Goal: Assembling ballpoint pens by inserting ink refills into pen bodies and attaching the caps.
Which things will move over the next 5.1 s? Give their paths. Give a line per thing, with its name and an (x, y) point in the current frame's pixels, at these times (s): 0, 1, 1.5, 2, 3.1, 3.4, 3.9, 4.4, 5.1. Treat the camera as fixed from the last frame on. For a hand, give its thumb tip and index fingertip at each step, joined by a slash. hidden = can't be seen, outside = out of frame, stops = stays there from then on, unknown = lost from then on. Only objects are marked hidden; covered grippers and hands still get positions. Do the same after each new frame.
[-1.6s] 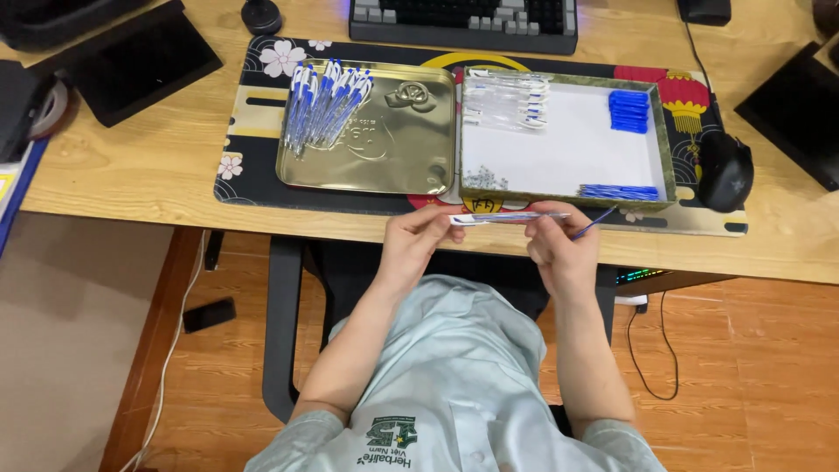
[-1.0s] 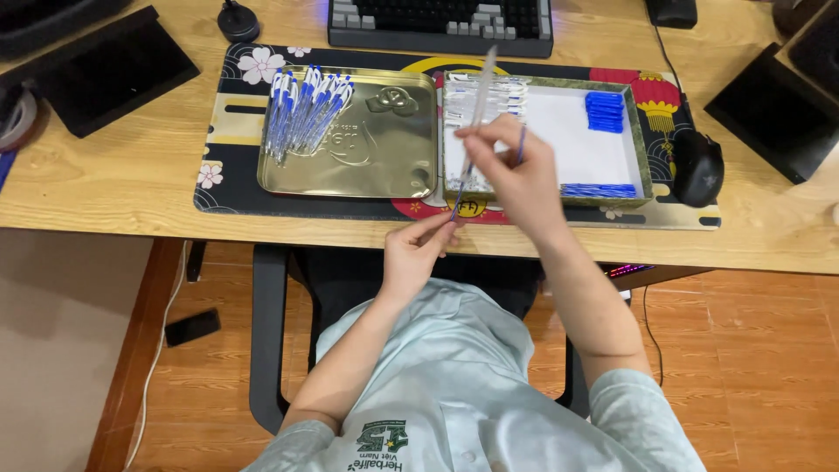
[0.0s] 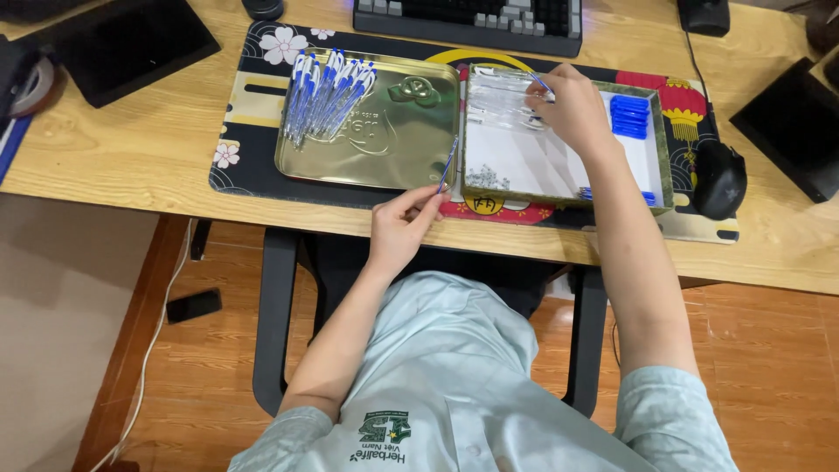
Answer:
thin blue ink refill: (541, 84) (537, 126) (584, 113) (523, 143) (530, 139) (502, 179) (614, 153) (621, 164) (611, 162)
thin blue ink refill: (448, 165) (462, 167) (460, 169) (465, 167) (460, 166) (462, 185) (606, 161) (613, 182) (610, 190)
left hand: (439, 199)/(442, 189) (440, 199)/(445, 187) (438, 198)/(443, 188) (440, 197)/(447, 185) (440, 197)/(447, 187) (449, 205)/(454, 192) stops
right hand: (530, 96)/(532, 93) (499, 128)/(481, 116) (519, 132)/(517, 128) (514, 175)/(514, 172) (505, 160)/(498, 154) (464, 183)/(449, 170) (599, 164)/(603, 161) (613, 185)/(611, 190) (597, 170)/(621, 198)

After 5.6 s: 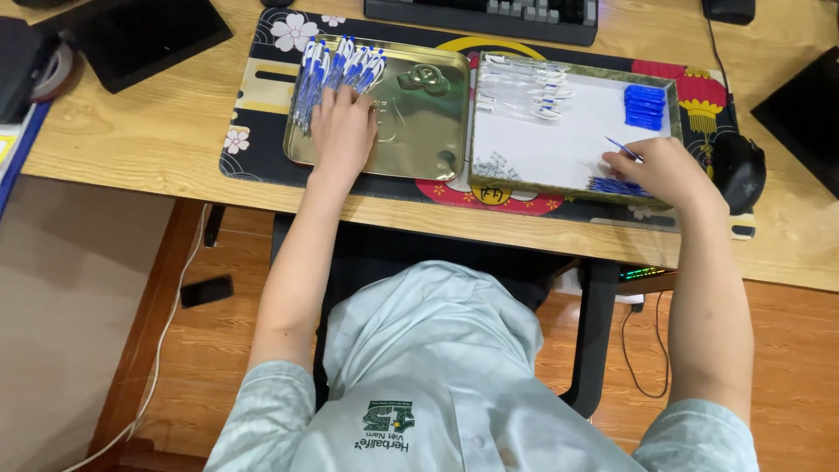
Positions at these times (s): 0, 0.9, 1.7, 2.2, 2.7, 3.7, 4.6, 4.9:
thin blue ink refill: (623, 148) (610, 145) (570, 245) (568, 257) (536, 238) (514, 249) (565, 220) (550, 224)
clear pen barrel with white clip: hidden (414, 102) (485, 230) (486, 221) (470, 218) (468, 202) (476, 228) (479, 227)
blue plastic pen clicker: hidden (446, 73) (514, 216) (506, 197) (487, 180) (450, 183) (481, 203) (501, 212)
left hand: (371, 112)/(370, 103) (397, 126)/(410, 92) (490, 237)/(492, 215) (479, 215)/(495, 203) (472, 208)/(478, 191) (471, 205)/(473, 189) (488, 230)/(479, 203) (494, 235)/(489, 212)
right hand: (609, 156)/(633, 186) (584, 151)/(575, 150) (605, 218)/(556, 196) (555, 223)/(515, 218) (499, 224)/(486, 215) (488, 222)/(481, 210) (549, 214)/(527, 200) (516, 223)/(511, 209)

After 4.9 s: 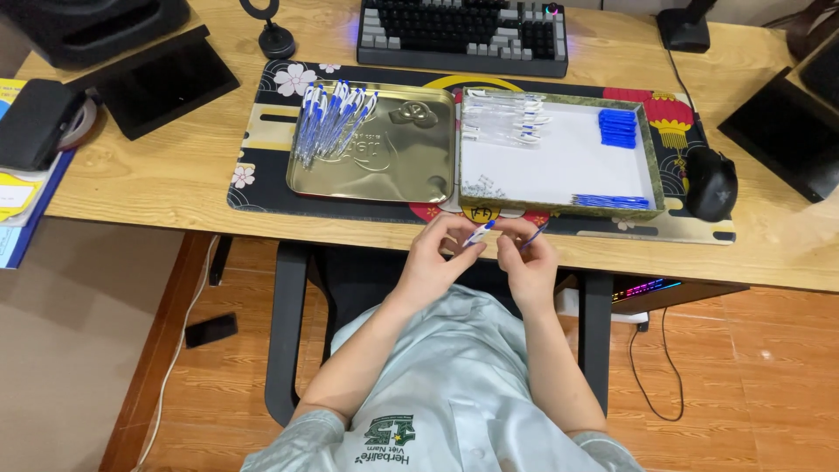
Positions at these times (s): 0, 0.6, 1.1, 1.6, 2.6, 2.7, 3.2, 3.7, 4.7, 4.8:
thin blue ink refill: (535, 235) (534, 240) (555, 237) (535, 234) (534, 244) (533, 243) (541, 248) (533, 253) (520, 238) (580, 199)
clear pen barrel with white clip: (469, 241) (467, 252) (473, 257) (469, 255) (454, 255) (452, 257) (449, 260) (453, 262) (437, 247) (434, 244)
blue plastic pen clicker: (488, 226) (494, 235) (500, 242) (500, 236) (501, 242) (502, 241) (500, 244) (494, 242) (491, 228) (549, 192)
left hand: (483, 247)/(476, 226) (488, 252)/(490, 236) (489, 258)/(494, 246) (485, 253)/(493, 236) (489, 255)/(488, 246) (488, 255)/(488, 249) (487, 256)/(490, 248) (478, 243)/(483, 241) (463, 232)/(470, 217) (460, 227)/(467, 216)
right hand: (503, 236)/(497, 223) (489, 241)/(490, 231) (511, 233)/(508, 227) (494, 239)/(497, 231) (501, 238)/(505, 235) (501, 237)/(504, 235) (502, 239)/(494, 239) (490, 242)/(486, 239) (513, 236)/(500, 221) (557, 204)/(546, 190)

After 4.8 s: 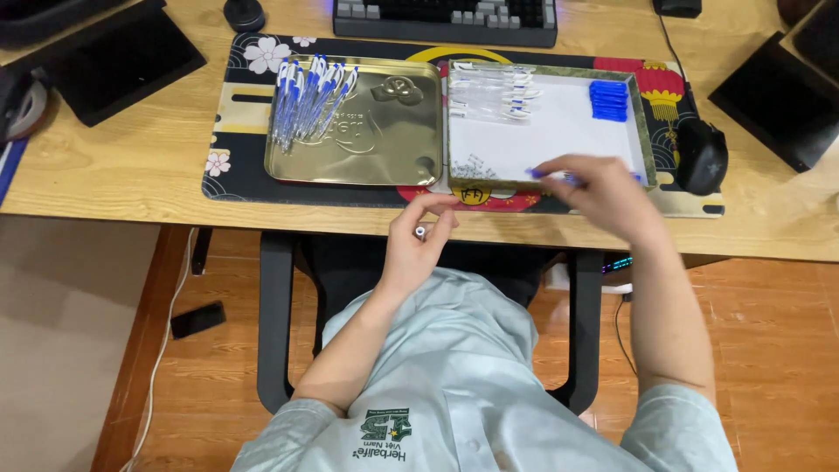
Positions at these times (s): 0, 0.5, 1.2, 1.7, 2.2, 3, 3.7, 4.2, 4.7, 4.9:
thin blue ink refill: (572, 180) (659, 101) (611, 138) (607, 134) (604, 127) hidden hidden (562, 214) (557, 135) (646, 87)
clear pen barrel with white clip: (421, 231) hidden hidden hidden hidden hidden (433, 237) (522, 213) (511, 120) (597, 69)
blue plastic pen clicker: (539, 173) (641, 102) hidden hidden hidden hidden hidden hidden hidden hidden
thin blue ink refill: hidden hidden hidden hidden hidden hidden (437, 240) (522, 213) (479, 200) (481, 203)
left hand: (447, 213)/(455, 201) (444, 211)/(466, 228) (449, 210)/(468, 234) (449, 207)/(466, 234) (451, 207)/(466, 234) (444, 211)/(465, 230) (405, 197)/(416, 207) (461, 225)/(470, 217) (472, 227)/(476, 212) (473, 228)/(478, 218)
right hand: (548, 185)/(536, 171) (653, 117)/(636, 118) (620, 142)/(618, 136) (619, 135)/(622, 131) (618, 129)/(622, 123) (633, 117)/(642, 108) (451, 269)/(442, 247) (511, 216)/(507, 208) (501, 145)/(493, 132) (576, 91)/(563, 79)

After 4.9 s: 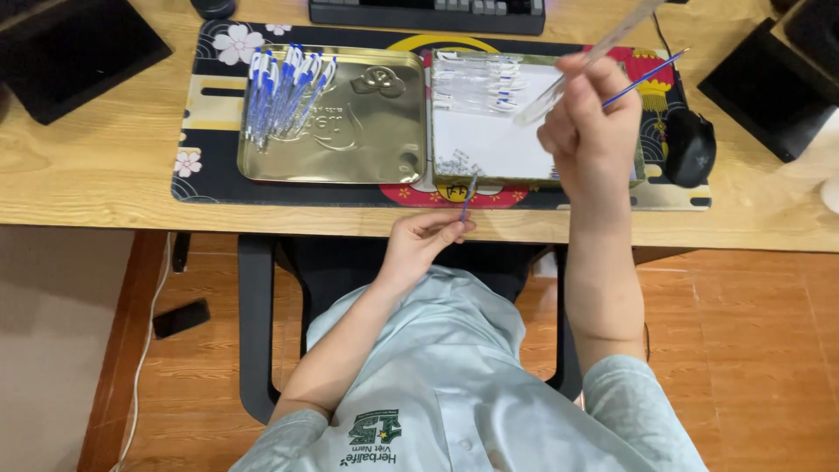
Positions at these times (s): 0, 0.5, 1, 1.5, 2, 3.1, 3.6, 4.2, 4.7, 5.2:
thin blue ink refill: (642, 79) (590, 31) (484, 50) (494, 93) (500, 80) (477, 122) (580, 141) (590, 150) (589, 149) (585, 140)
clear pen barrel with white clip: (590, 59) (535, 56) (469, 60) hidden hidden hidden hidden hidden hidden hidden
thin blue ink refill: (468, 199) (447, 181) (448, 177) (432, 163) (435, 167) (490, 129) (581, 153) (586, 162) hidden hidden
left hand: (461, 226)/(466, 215) (436, 207)/(440, 196) (432, 205)/(438, 194) (428, 201)/(431, 189) (430, 202)/(433, 190) (421, 189)/(429, 177) (425, 191)/(436, 183) stops
right hand: (567, 84)/(553, 70) (541, 45)/(530, 40) (483, 60)/(492, 48) (461, 101)/(444, 104) (472, 101)/(463, 103) (492, 131)/(483, 124) (595, 155)/(597, 153) (614, 169)/(612, 169) (617, 167)/(614, 168) (588, 150)/(587, 152)

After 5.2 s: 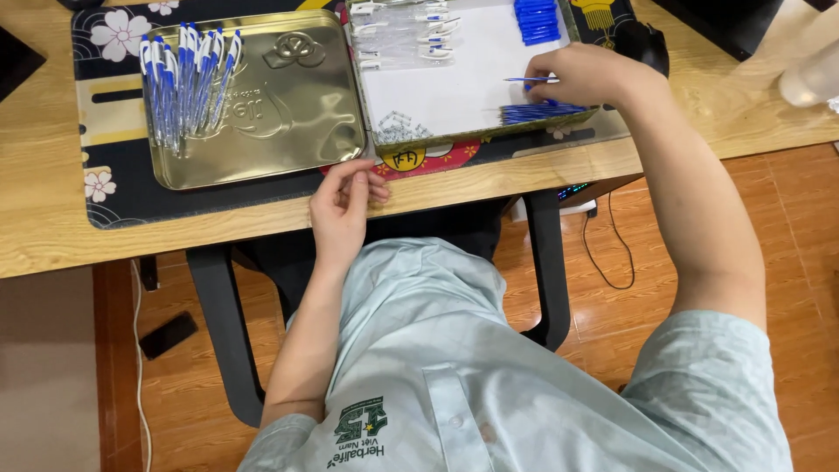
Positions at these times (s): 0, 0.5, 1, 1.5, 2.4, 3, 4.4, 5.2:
thin blue ink refill: (528, 80) (554, 2) (537, 0) outside (534, 6) (542, 10) (514, 65) (457, 140)
left hand: (365, 174)/(375, 164) (365, 176)/(376, 166) (367, 176)/(378, 166) (370, 180)/(381, 170) (370, 181)/(381, 171) (370, 181)/(381, 173) (239, 118)/(228, 113) (404, 219)/(418, 203)
right hand: (532, 92)/(533, 93) (543, 21)/(546, 16) unknown

